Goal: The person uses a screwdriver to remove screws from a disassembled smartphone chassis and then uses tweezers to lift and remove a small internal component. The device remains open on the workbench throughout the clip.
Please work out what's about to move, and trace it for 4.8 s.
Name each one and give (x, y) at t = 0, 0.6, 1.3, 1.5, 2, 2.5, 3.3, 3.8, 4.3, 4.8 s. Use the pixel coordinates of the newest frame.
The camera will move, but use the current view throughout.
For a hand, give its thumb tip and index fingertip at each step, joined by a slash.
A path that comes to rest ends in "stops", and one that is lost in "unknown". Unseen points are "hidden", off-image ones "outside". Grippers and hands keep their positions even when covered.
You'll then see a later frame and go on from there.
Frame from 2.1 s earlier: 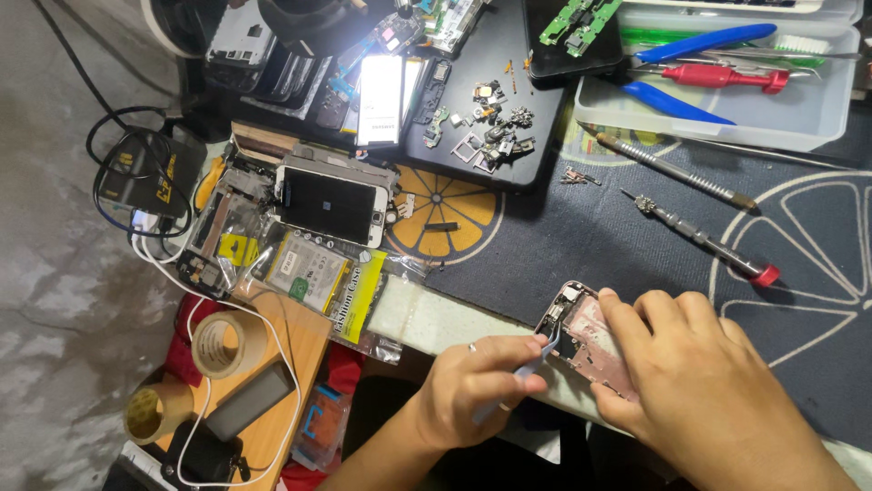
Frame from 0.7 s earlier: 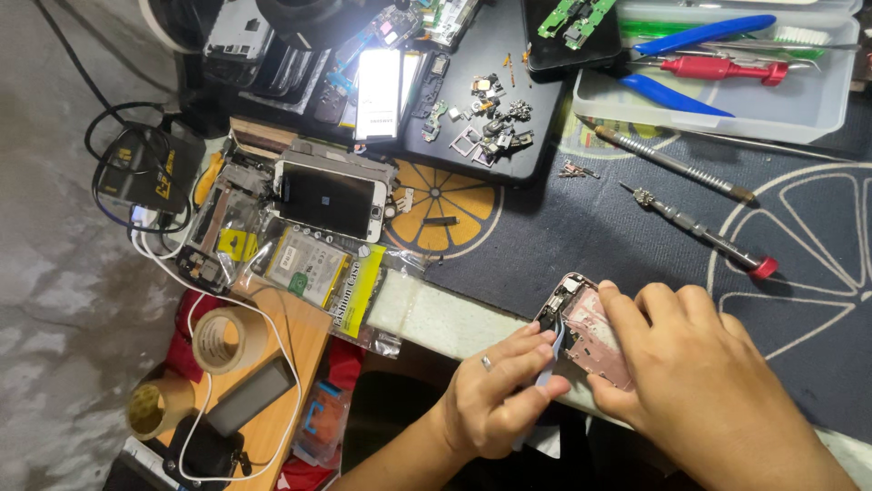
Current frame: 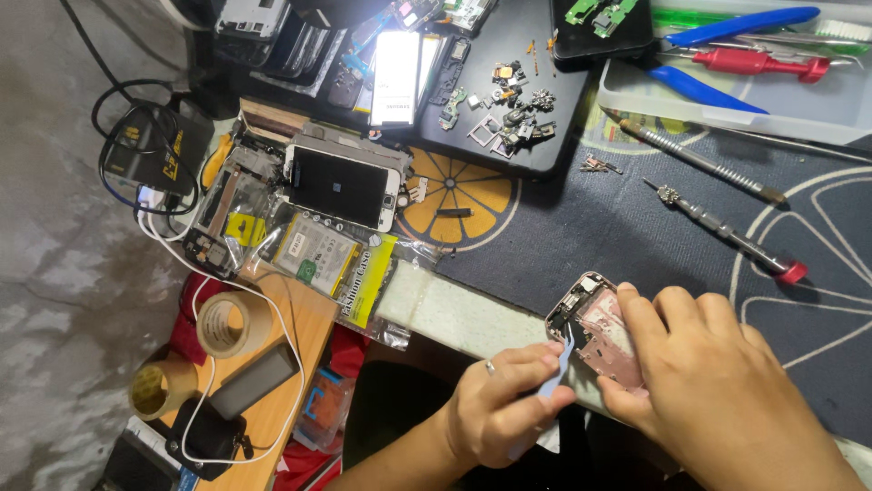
rose-gold smartphone chassis: (621, 355) (622, 357) (615, 357) (615, 357) (611, 361) (609, 365) (605, 364) stops
light blue curved tweezers: (549, 386) (508, 352) (573, 406) (576, 409) (544, 397) (476, 346) (498, 349) (541, 376) (535, 373) (551, 389)
left hand: (569, 393)/(549, 391) (518, 361)/(493, 345) (598, 410)/(568, 419) (602, 414)/(569, 428) (561, 406)/(538, 405) (492, 352)/(462, 340) (523, 351)/(489, 344) (562, 380)/(549, 377) (555, 392)/(546, 377) (573, 385)/(557, 395)
right hand: (612, 376)/(629, 293) (607, 381)/(629, 296) (601, 385)/(625, 299) (598, 382)/(629, 310) (596, 385)/(627, 317) (587, 390)/(627, 311) (586, 388)/(626, 301) (585, 385)/(625, 306) (584, 387)/(625, 304) (583, 403)/(621, 306)

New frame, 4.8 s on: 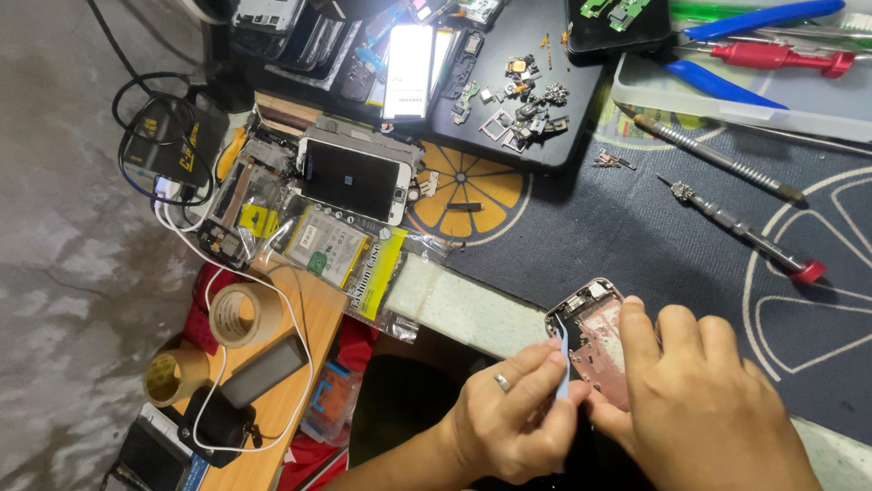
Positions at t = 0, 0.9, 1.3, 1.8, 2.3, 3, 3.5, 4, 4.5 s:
rose-gold smartphone chassis: (614, 368) (614, 370) (611, 370) (613, 373) (616, 374) (617, 369) (635, 366) (639, 365) (631, 362)
light blue curved tweezers: (561, 387) (553, 379) (570, 390) (565, 388) (485, 340) (559, 397) (494, 323) (546, 341) (559, 347)
left hand: (584, 384)/(567, 393) (576, 393)/(561, 381) (590, 402)/(575, 399) (576, 397)/(572, 392) (501, 344)/(478, 330) (586, 391)/(564, 405) (521, 336)/(483, 311) (574, 347)/(549, 336) (574, 351)/(574, 338)
right hand: (594, 403)/(636, 304) (595, 390)/(641, 310) (601, 404)/(635, 309) (598, 405)/(640, 310) (597, 395)/(643, 314) (597, 393)/(642, 306) (603, 386)/(629, 299) (614, 386)/(632, 302) (607, 389)/(636, 307)

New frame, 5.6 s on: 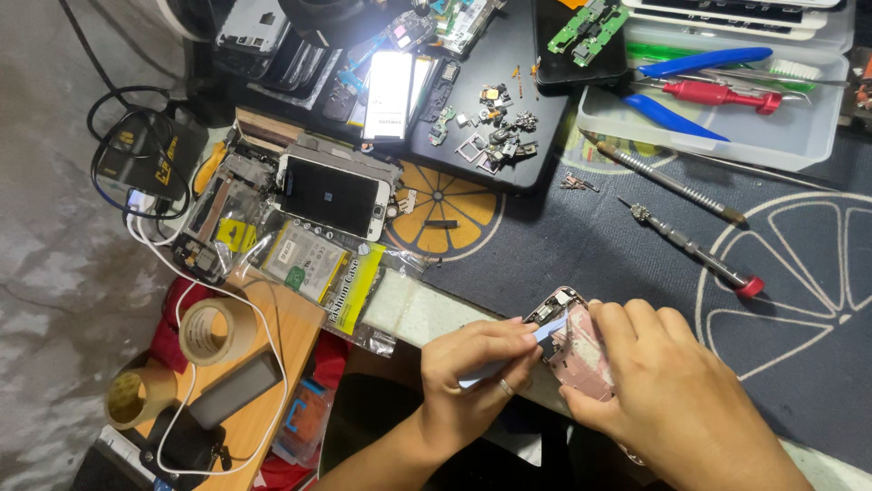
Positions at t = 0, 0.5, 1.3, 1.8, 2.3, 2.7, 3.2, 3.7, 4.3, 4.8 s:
light blue curved tweezers: (518, 349) (551, 354) (561, 349) (559, 349) (559, 344) (566, 345) stops
left hand: (538, 351)/(529, 337) (553, 374)/(553, 355) (556, 386)/(562, 359) (559, 378)/(561, 357) (558, 375)/(557, 353) (565, 376)/(567, 354) (565, 381)/(568, 359) (565, 391)/(567, 364) stops
right hand: (574, 389)/(600, 321) (576, 384)/(599, 319) (578, 386)/(600, 317) (579, 386)/(601, 315) (579, 379)/(598, 305) (576, 380)/(599, 299) stops

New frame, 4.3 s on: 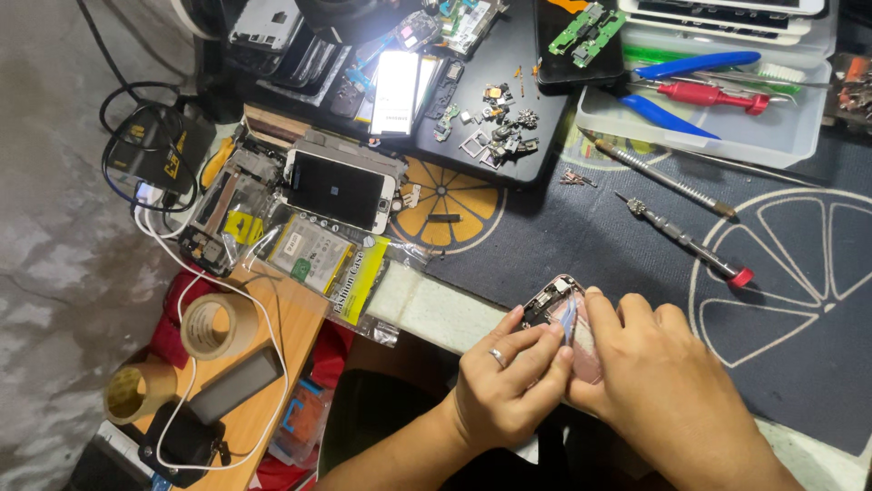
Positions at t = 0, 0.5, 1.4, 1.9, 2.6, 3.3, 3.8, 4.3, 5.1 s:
light blue curved tweezers: (567, 337) (565, 336) (533, 346) (554, 341) (550, 341) (542, 348) (549, 344) (516, 345) (474, 318)
left hand: (560, 379)/(565, 351) (562, 379)/(564, 350) (544, 356)/(539, 343) (554, 389)/(556, 360) (550, 371)/(551, 350) (551, 368)/(546, 355) (549, 376)/(548, 354) (531, 350)/(523, 338) (487, 324)/(486, 313)

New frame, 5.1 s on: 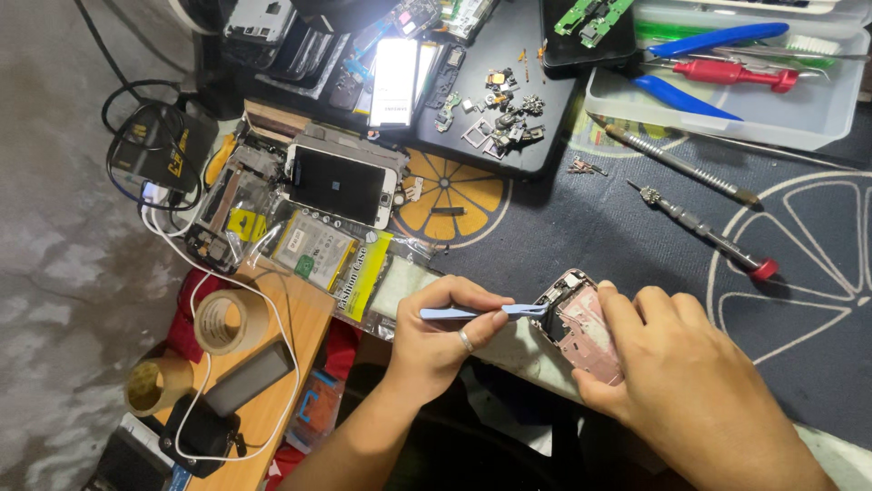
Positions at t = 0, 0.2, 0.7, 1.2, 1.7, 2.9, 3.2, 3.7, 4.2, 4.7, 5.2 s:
rose-gold smartphone chassis: (601, 351) (602, 350) (602, 351) (602, 349) (610, 344) (620, 328) stops
light blue curved tweezers: (485, 312) (485, 311) (514, 349) (527, 339) (485, 331) (483, 286) (490, 301) (496, 295) (503, 293) (530, 279) (532, 283)
left hand: (499, 319)/(497, 307) (500, 318)/(498, 306) (519, 360)/(521, 345) (524, 368)/(525, 355) (501, 339)/(498, 327) (500, 292)/(483, 281) (507, 313)/(486, 300) (482, 319)/(513, 291) (490, 318)/(522, 296) (497, 280)/(527, 272) (500, 282)/(526, 277)
right hand: (590, 374)/(610, 291) (590, 374)/(609, 291) (588, 372)/(610, 290) (590, 374)/(609, 291) (599, 367)/(610, 285) (601, 362)/(593, 279) (601, 364)/(592, 281) (601, 361)/(592, 282) stops

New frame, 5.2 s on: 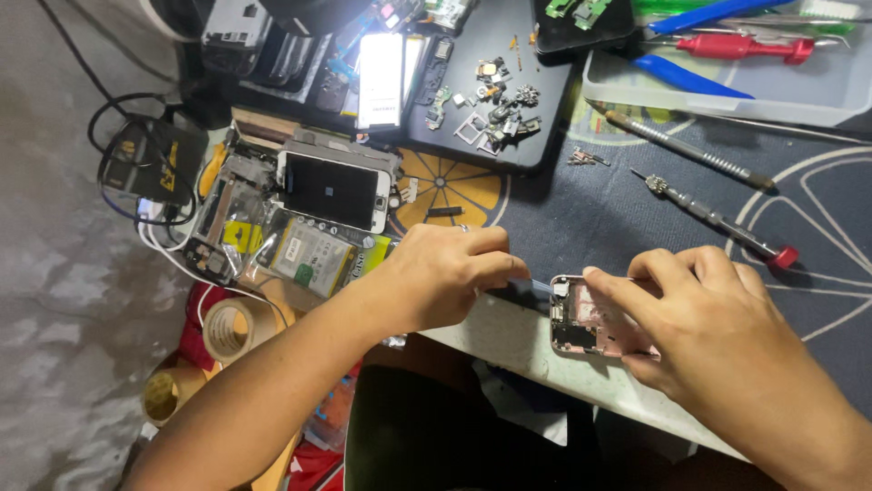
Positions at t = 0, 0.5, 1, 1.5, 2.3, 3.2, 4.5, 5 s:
rose-gold smartphone chassis: (629, 327) (630, 331) (621, 336) (623, 342) (657, 332) (657, 332) (674, 334) (606, 280)
light blue curved tweezers: (529, 284) (528, 286) (528, 294) (485, 291) (511, 288) stops
left hand: (496, 285)/(522, 278) (500, 281)/(524, 272) (490, 307)/(524, 286) (483, 297)/(490, 277) (503, 299)/(518, 279) (504, 301)/(517, 282) (506, 299)/(513, 277) (509, 297)/(516, 278)
right hand: (614, 361)/(594, 278) (610, 358)/(593, 283) (625, 367)/(591, 279) (609, 380)/(599, 278) (459, 407)/(477, 400) (469, 378)/(489, 359) (568, 370)/(594, 329) (580, 374)/(577, 331)

